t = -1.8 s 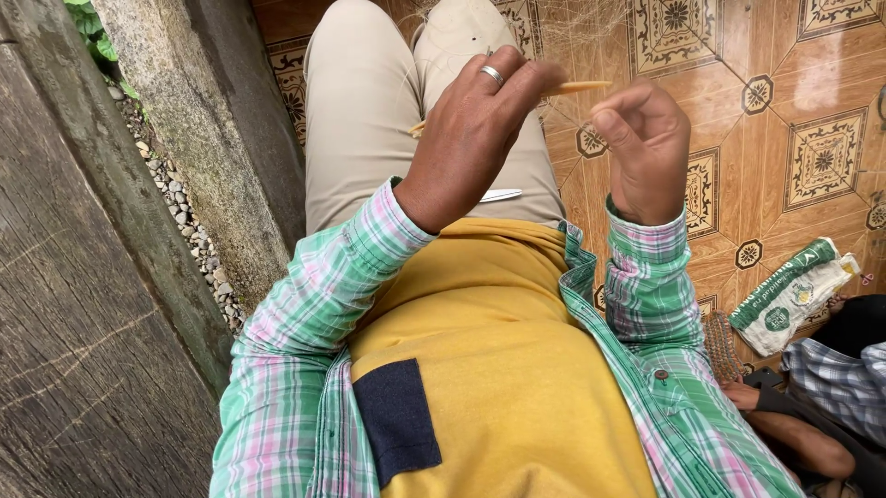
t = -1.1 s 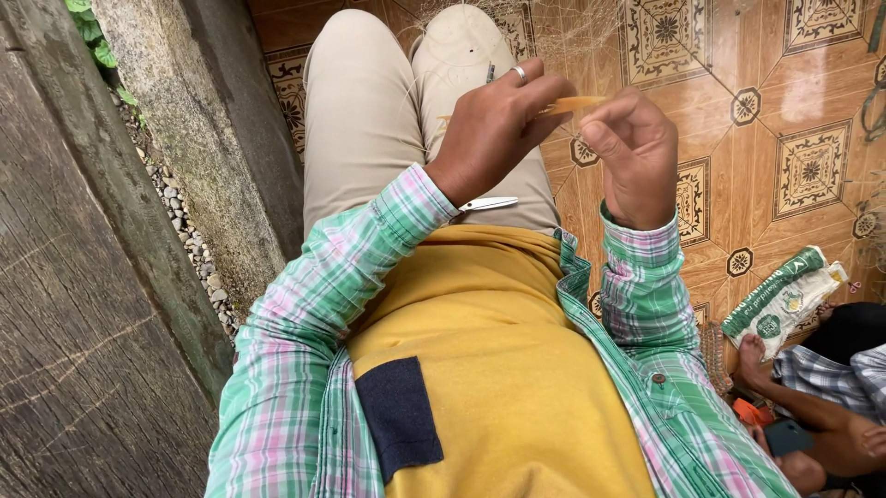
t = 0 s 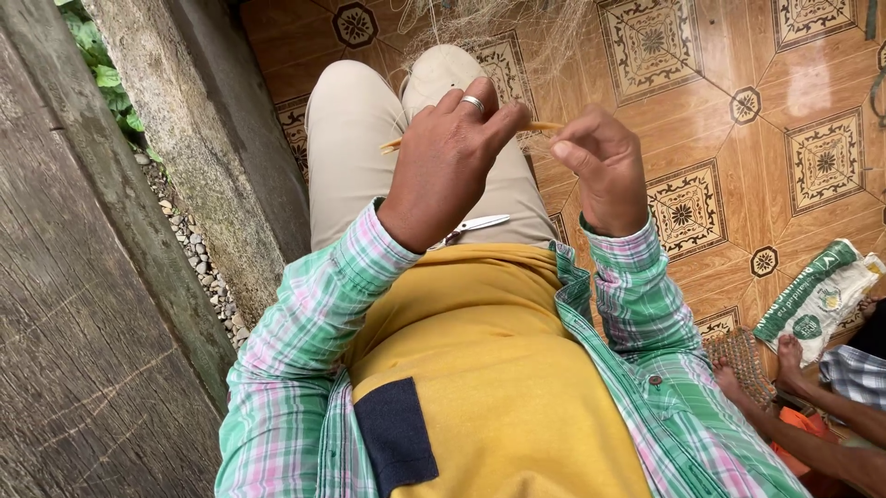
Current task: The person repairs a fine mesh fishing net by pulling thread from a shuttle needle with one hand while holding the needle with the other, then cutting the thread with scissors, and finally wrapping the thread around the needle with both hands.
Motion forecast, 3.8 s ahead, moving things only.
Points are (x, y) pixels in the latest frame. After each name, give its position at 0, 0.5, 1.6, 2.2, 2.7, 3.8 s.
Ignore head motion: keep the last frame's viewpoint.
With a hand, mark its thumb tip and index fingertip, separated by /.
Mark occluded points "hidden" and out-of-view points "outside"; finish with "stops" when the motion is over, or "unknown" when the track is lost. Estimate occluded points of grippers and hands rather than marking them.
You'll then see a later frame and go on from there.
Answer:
orange netting shuttle needle: (534, 126) (522, 133) (591, 190) (633, 355) (490, 146) (487, 166)
fine mesh fishing net: (526, 30) (528, 34) (529, 45) (529, 57) (522, 65) (532, 74)
left hand: (494, 128)/(514, 122) (500, 131)/(496, 127) (618, 251)/(631, 273) (616, 320)/(629, 326) (464, 158)/(470, 146) (471, 169)/(478, 166)
right hand: (553, 144)/(562, 144) (556, 143)/(561, 143) (544, 141)/(552, 142) (566, 128)/(568, 125) (536, 136)/(543, 133) (509, 143)/(518, 144)

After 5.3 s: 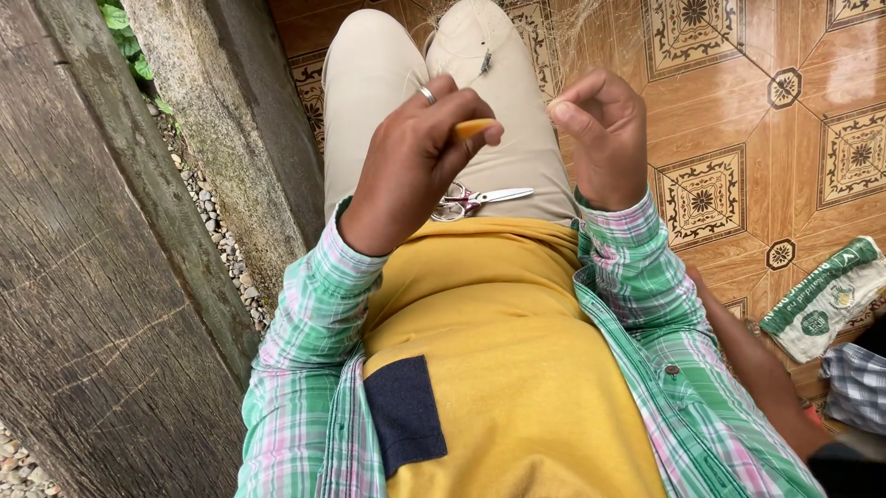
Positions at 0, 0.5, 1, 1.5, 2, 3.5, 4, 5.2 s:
orange netting shuttle needle: (471, 129) (492, 133) (511, 168) (501, 165) (509, 185) (483, 107) (512, 101) (505, 135)
fine mesh fishing net: (568, 33) (563, 39) (565, 42) (565, 46) (568, 47) (557, 53) (570, 54) (578, 35)
left hand: (499, 127)/(484, 136) (499, 131)/(514, 101) (516, 173)/(524, 155) (507, 172)/(518, 156) (513, 191)/(526, 175) (510, 109)/(526, 105) (545, 112)/(527, 117) (542, 137)/(538, 131)
right hand: (555, 104)/(563, 105) (545, 118)/(552, 120) (539, 133)/(548, 134) (546, 144)/(536, 148) (553, 138)/(542, 147) (589, 140)/(589, 140) (589, 131)/(588, 133) (579, 140)/(571, 127)

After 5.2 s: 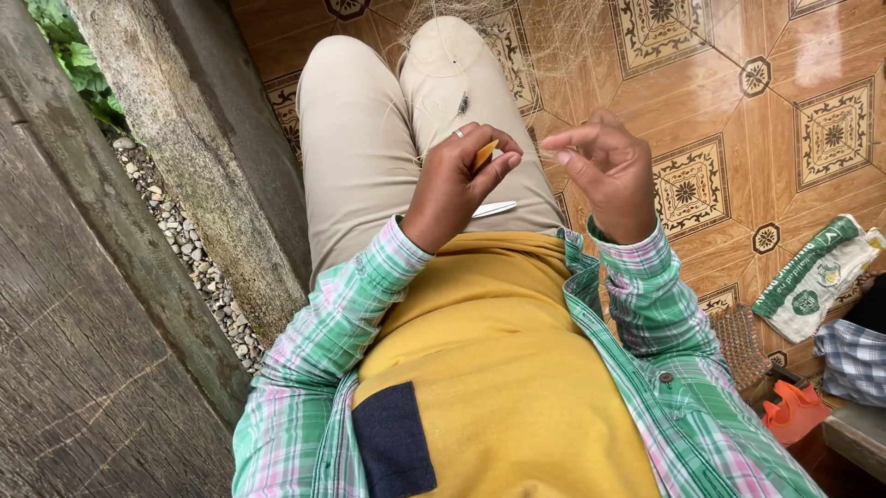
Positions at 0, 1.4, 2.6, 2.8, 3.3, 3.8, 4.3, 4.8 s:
orange netting shuttle needle: (483, 155) (501, 165) (504, 167) (503, 166) (520, 179) (555, 139) (580, 177) (579, 256)
fine mesh fishing net: (547, 53) (540, 73) (543, 75) (545, 76) (547, 77) (550, 66) (547, 74) (543, 78)
left hand: (520, 154)/(516, 148) (510, 168)/(515, 154) (523, 165)/(524, 160) (527, 164)/(527, 153) (515, 176)/(508, 167) (557, 137)/(551, 137) (588, 173)/(609, 160) (576, 209)/(615, 195)
right hand: (557, 154)/(548, 142) (543, 165)/(549, 161) (552, 161)/(552, 158) (555, 162)/(553, 159) (556, 152)/(556, 147) (551, 155)/(547, 139) (548, 161)/(551, 147) (573, 162)/(552, 154)

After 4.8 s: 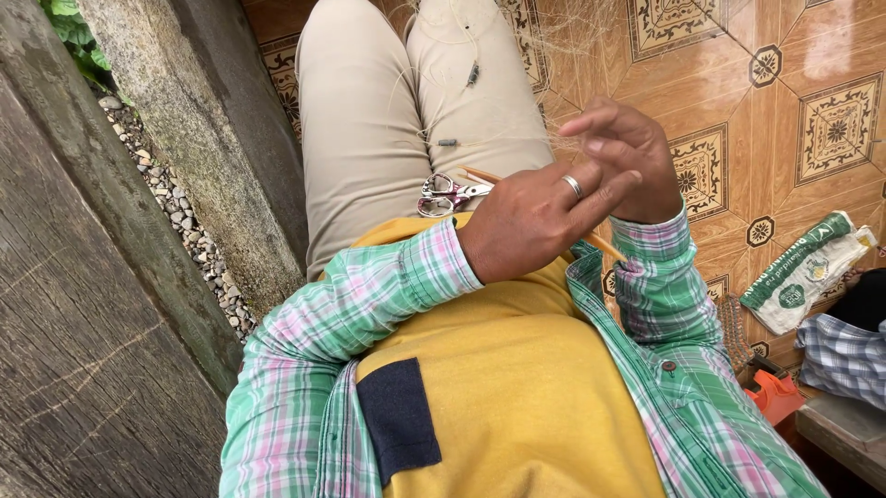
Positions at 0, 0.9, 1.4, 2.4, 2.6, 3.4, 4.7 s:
orange netting shuttle needle: (590, 239) (533, 167) (470, 111) (544, 134) (548, 131) (585, 129) (642, 204)
fine mesh fishing net: (565, 48) (567, 34) (569, 40) (567, 36) (568, 37) (578, 25) (573, 8)
left hand: (590, 190)/(632, 176) (571, 153)/(583, 138) (501, 100)/(536, 72) (532, 136)/(524, 137) (534, 137)/(524, 138) (570, 139)/(569, 134) (676, 315)/(678, 325)
right hand: (589, 140)/(568, 131) (616, 124)/(602, 132) (598, 126)/(580, 132) (587, 119)/(571, 126) (584, 124)/(568, 130) (579, 137)/(562, 134) (606, 124)/(581, 134)

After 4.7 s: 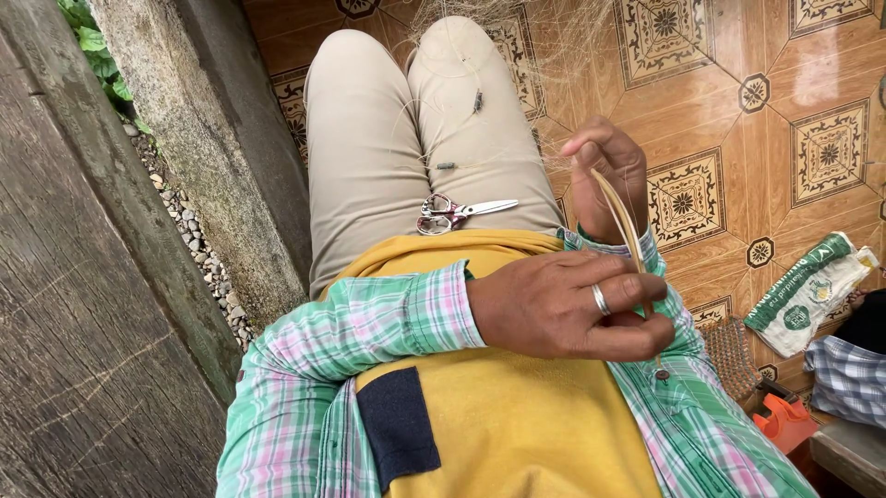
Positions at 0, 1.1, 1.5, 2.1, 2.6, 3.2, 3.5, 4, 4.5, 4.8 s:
orange netting shuttle needle: (620, 219) (534, 155) (558, 157) (438, 275) (517, 199) (521, 171) (530, 177) (536, 188) (487, 233) (478, 240)
fine mesh fishing net: (554, 44) (555, 46) (558, 26) (558, 30) (561, 31) (561, 27) (558, 33) (564, 41) (565, 49) (559, 50)
left hand: (655, 321)/(659, 332) (532, 164)/(510, 158) (560, 168)/(587, 131) (467, 296)/(499, 272) (530, 211)/(513, 194) (556, 168)/(569, 166) (529, 177)/(531, 154) (533, 188)/(527, 182) (538, 227)/(534, 228) (528, 226)/(526, 233)
right hand: (588, 146)/(567, 156) (586, 150)/(569, 164) (576, 154)/(559, 165) (572, 148)/(555, 156) (570, 158)/(551, 162) (553, 164)/(541, 163) (554, 172)/(539, 171) (547, 188)/(535, 175) (551, 189)/(533, 182) (558, 189)/(535, 189)

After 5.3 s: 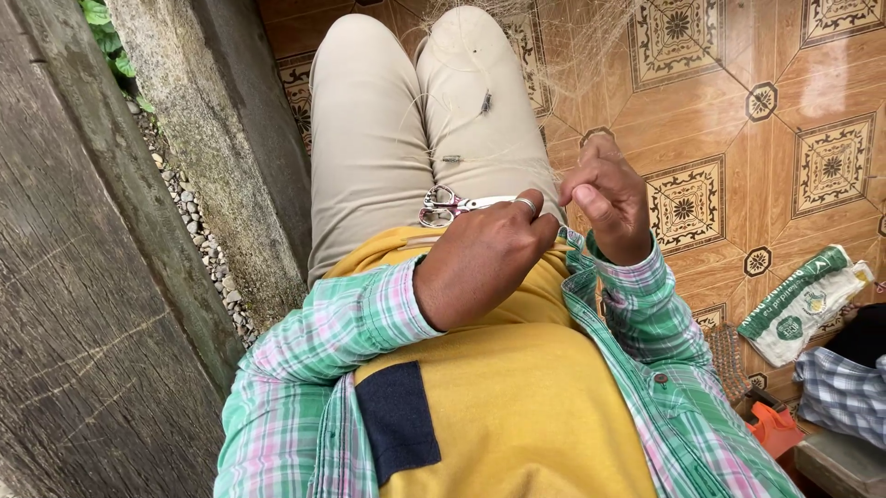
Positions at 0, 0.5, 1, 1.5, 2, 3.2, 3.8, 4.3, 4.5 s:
orange netting shuttle needle: (426, 241) (409, 229) (411, 212) (424, 223) (430, 228) (539, 136) (545, 144) (511, 117) (512, 115)
fine mesh fishing net: (568, 41) (567, 44) (566, 43) (568, 41) (563, 37) (568, 30) (574, 52) (568, 84) (569, 85)
left hand: (531, 229)/(537, 238) (515, 221)/(514, 221) (506, 192)/(508, 194) (532, 215)/(534, 214) (540, 224)/(541, 222) (564, 156)/(556, 118) (575, 151)/(579, 110) (534, 123)/(519, 135) (536, 118)/(522, 134)
right hand: (579, 188)/(559, 199) (588, 191)/(580, 211) (572, 189)/(570, 209) (585, 180)/(564, 186) (574, 195)/(563, 189) (579, 176)/(573, 174) (588, 170)/(581, 172) (579, 151)/(579, 133) (585, 154)/(591, 128)

